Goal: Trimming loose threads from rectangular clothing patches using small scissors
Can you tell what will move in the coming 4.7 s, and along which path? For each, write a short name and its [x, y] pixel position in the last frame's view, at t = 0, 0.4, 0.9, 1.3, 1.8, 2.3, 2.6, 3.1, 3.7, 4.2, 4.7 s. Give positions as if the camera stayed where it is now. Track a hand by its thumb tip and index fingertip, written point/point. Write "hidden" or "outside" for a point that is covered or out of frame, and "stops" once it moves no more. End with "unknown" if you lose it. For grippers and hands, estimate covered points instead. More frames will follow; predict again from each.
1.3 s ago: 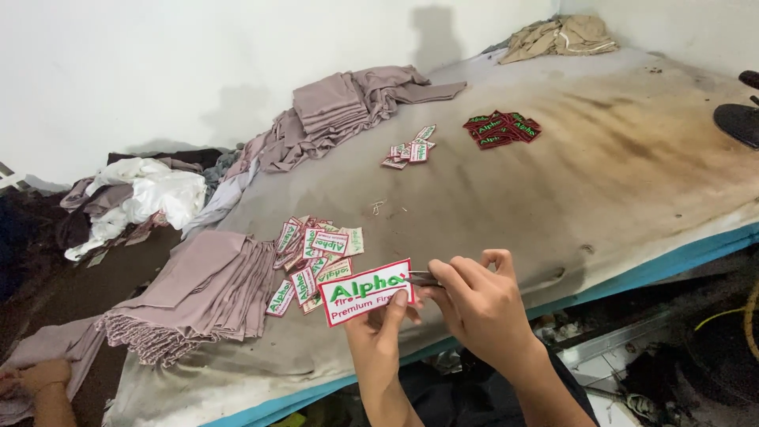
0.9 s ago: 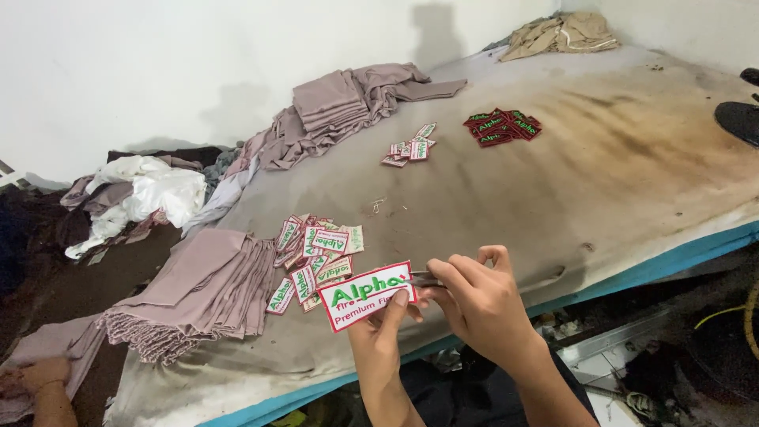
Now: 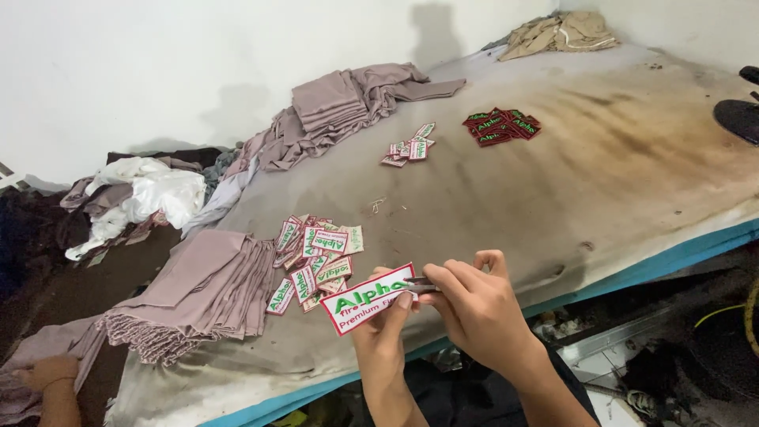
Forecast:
white Alpha patch with red border: [369, 298] [366, 304] [368, 299] [366, 302] [365, 303] [370, 288] [395, 285] [406, 290] [418, 290] [420, 270] [423, 274]
small metal thread scissors: [425, 285] [423, 287] [423, 286] [421, 287] [420, 287] [440, 275] [469, 281] [478, 285] [495, 278] [432, 285] [429, 277]
left hand: [408, 290]/[406, 291] [404, 296]/[408, 295] [405, 294]/[396, 279] [405, 291]/[407, 293] [401, 290]/[406, 292] [407, 286]/[403, 281] [395, 274]/[390, 263] [385, 285]/[378, 278] [384, 294]/[390, 289] [396, 284]/[398, 273] [408, 288]/[410, 281]
right hand: [426, 290]/[428, 279] [425, 294]/[430, 282] [425, 291]/[431, 278] [423, 292]/[430, 282] [419, 290]/[429, 288] [418, 295]/[438, 268] [434, 273]/[432, 276] [444, 280]/[446, 287] [458, 271]/[456, 271] [423, 293]/[430, 279] [431, 291]/[435, 274]

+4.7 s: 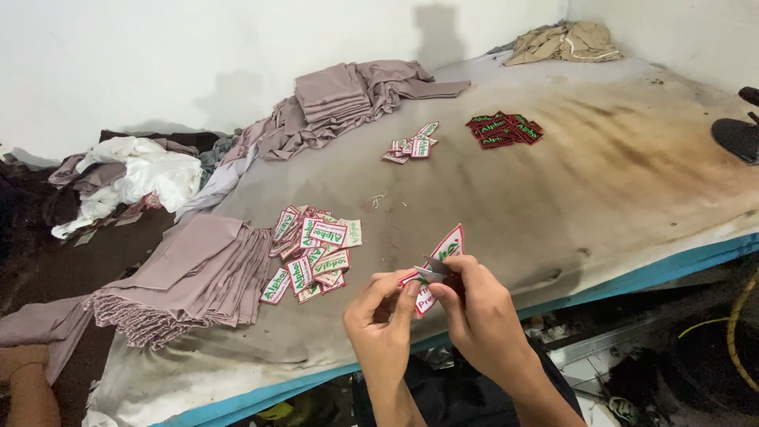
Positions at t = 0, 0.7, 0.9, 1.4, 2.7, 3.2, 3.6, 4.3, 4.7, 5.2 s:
white Alpha patch with red border: [433, 269] [411, 269] [417, 273] [424, 276] [432, 265] [429, 255] [436, 258] [443, 265] [427, 258] [428, 261]
small metal thread scissors: [436, 273] [449, 283] [426, 280] [428, 278] [512, 266] [453, 264] [433, 271] [443, 271] [480, 252] [500, 266]
left hand: [417, 282]/[419, 275] [374, 274]/[380, 272] [385, 280]/[395, 275] [394, 281]/[406, 280] [366, 278]/[389, 273] [406, 273]/[399, 266] [408, 275]/[370, 249] [409, 278]/[376, 255] [389, 273]/[362, 261] [429, 282]/[415, 261]
right hand: [438, 286]/[442, 270] [440, 292]/[442, 275] [425, 292]/[432, 281] [430, 286]/[435, 287] [469, 257]/[464, 260] [434, 271]/[452, 253] [431, 278]/[439, 276] [442, 274]/[443, 269] [456, 256]/[470, 239] [463, 260]/[459, 264]

